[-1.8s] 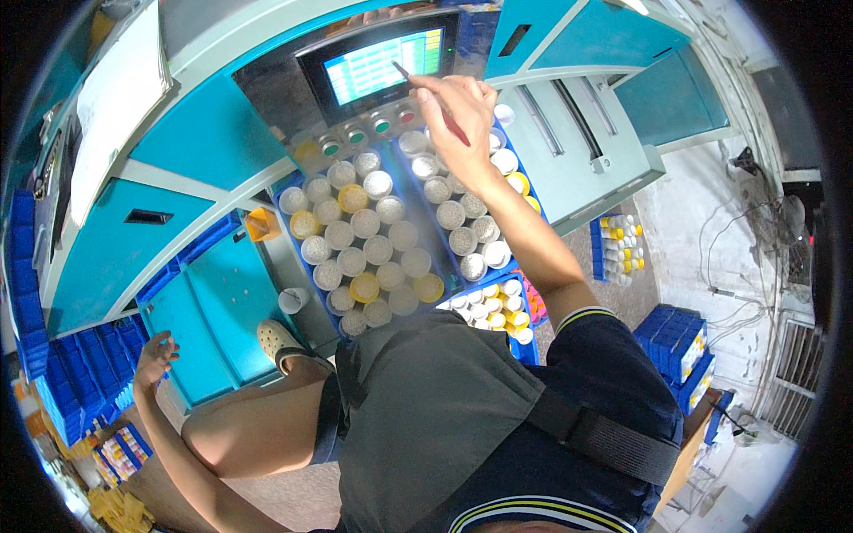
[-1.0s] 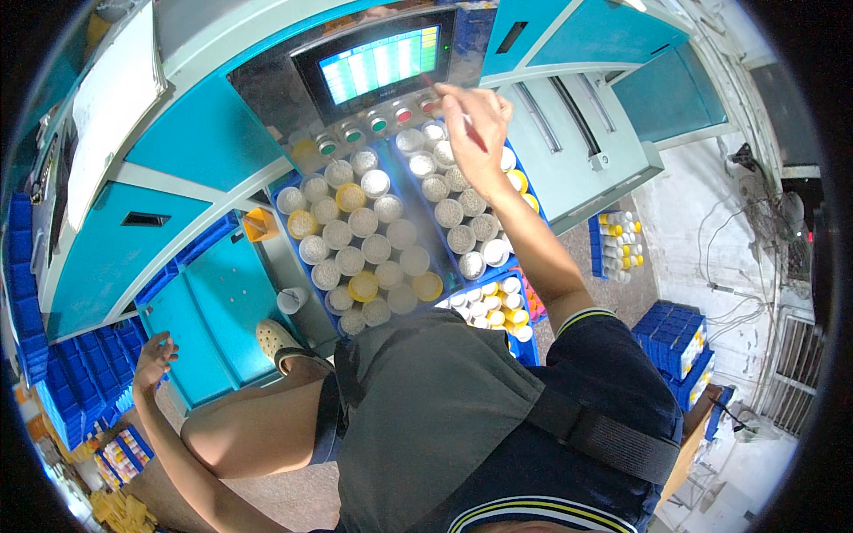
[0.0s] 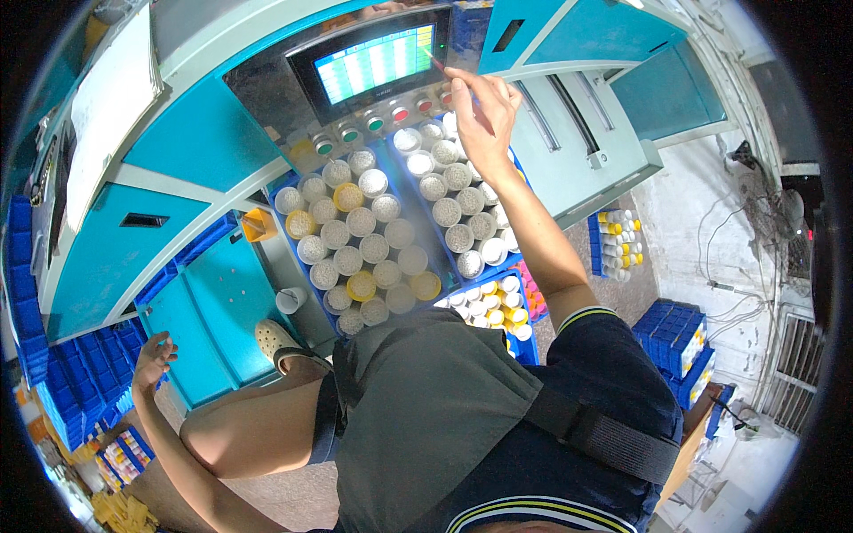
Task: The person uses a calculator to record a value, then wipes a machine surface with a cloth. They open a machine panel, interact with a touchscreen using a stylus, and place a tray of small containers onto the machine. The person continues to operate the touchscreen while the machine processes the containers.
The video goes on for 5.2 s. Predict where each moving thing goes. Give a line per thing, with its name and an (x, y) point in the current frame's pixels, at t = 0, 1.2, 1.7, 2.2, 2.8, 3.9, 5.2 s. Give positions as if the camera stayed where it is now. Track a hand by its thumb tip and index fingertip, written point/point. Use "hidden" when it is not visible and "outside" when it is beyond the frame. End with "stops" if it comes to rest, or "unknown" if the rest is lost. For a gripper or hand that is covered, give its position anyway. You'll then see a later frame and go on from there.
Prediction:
thin dark red stylus pen: (456, 81) (454, 80) (455, 80) (454, 80) (455, 80) (454, 81) (419, 123)
right hand: (455, 85)/(449, 73) (453, 85)/(449, 73) (453, 85)/(450, 73) (453, 86)/(449, 72) (453, 85)/(449, 72) (454, 85)/(450, 74) (410, 124)/(407, 112)

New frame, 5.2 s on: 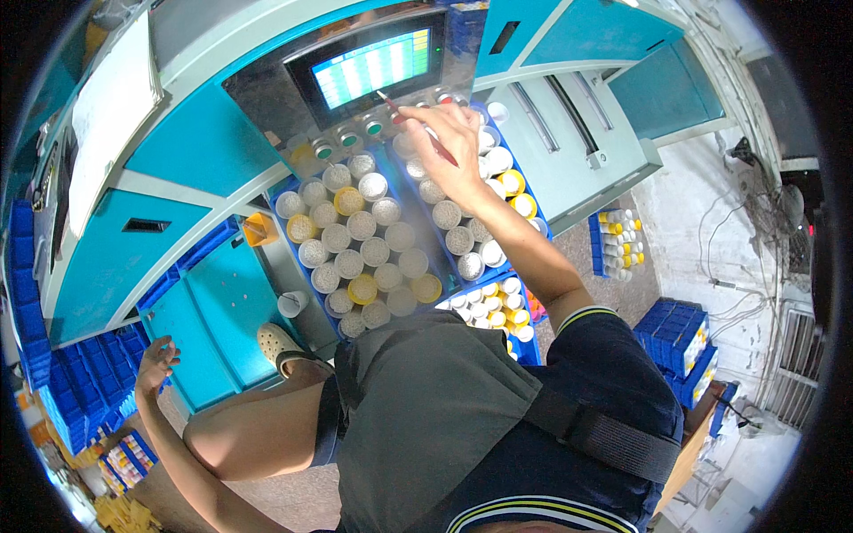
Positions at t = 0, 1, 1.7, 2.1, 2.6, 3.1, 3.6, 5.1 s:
thin dark red stylus pen: (417, 127) (428, 124) (456, 107) (460, 75) hidden hidden hidden hidden
left hand: (171, 340)/(169, 338) (169, 344)/(162, 340) (170, 345)/(164, 339) (171, 344)/(165, 336) (179, 336)/(172, 330) (178, 381)/(177, 370) (303, 443)/(297, 437) (285, 414)/(283, 410)
right hand: (408, 127)/(405, 115) (419, 123)/(416, 109) (444, 101)/(440, 87) (453, 78)/(456, 67) unknown

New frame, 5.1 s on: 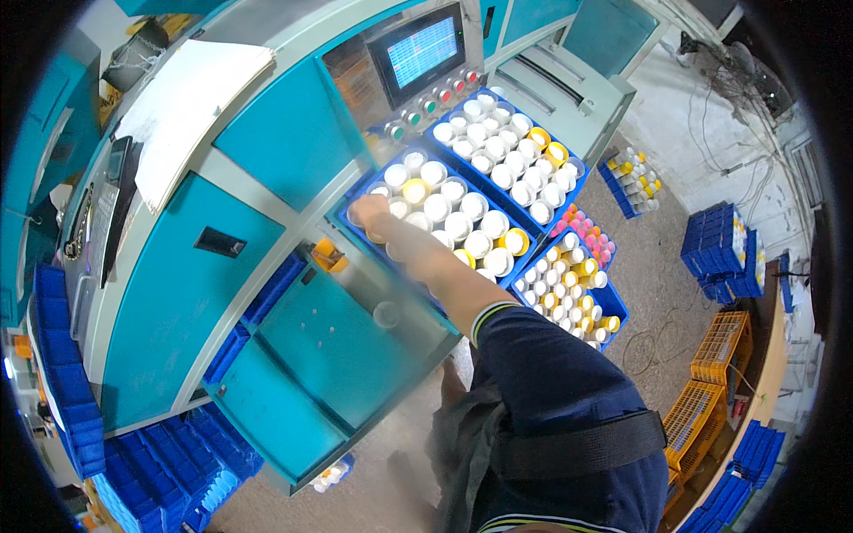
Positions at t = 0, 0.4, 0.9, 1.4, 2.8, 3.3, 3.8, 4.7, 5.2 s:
left hand: (401, 452)/(397, 450) (405, 394)/(402, 391) (445, 286)/(445, 284) (450, 285)/(449, 284) (465, 283)/(455, 264) (450, 285)/(433, 255) (458, 260)/(442, 262) (474, 255)/(453, 240) (492, 290)/(482, 270)
right hand: (359, 212)/(359, 214) (427, 250)/(419, 252) (467, 306)/(469, 305) (477, 287)/(467, 293) (469, 259)/(464, 234) (457, 261)/(454, 236) (487, 249)/(462, 227) (484, 235)/(468, 218) (521, 276)/(524, 245)

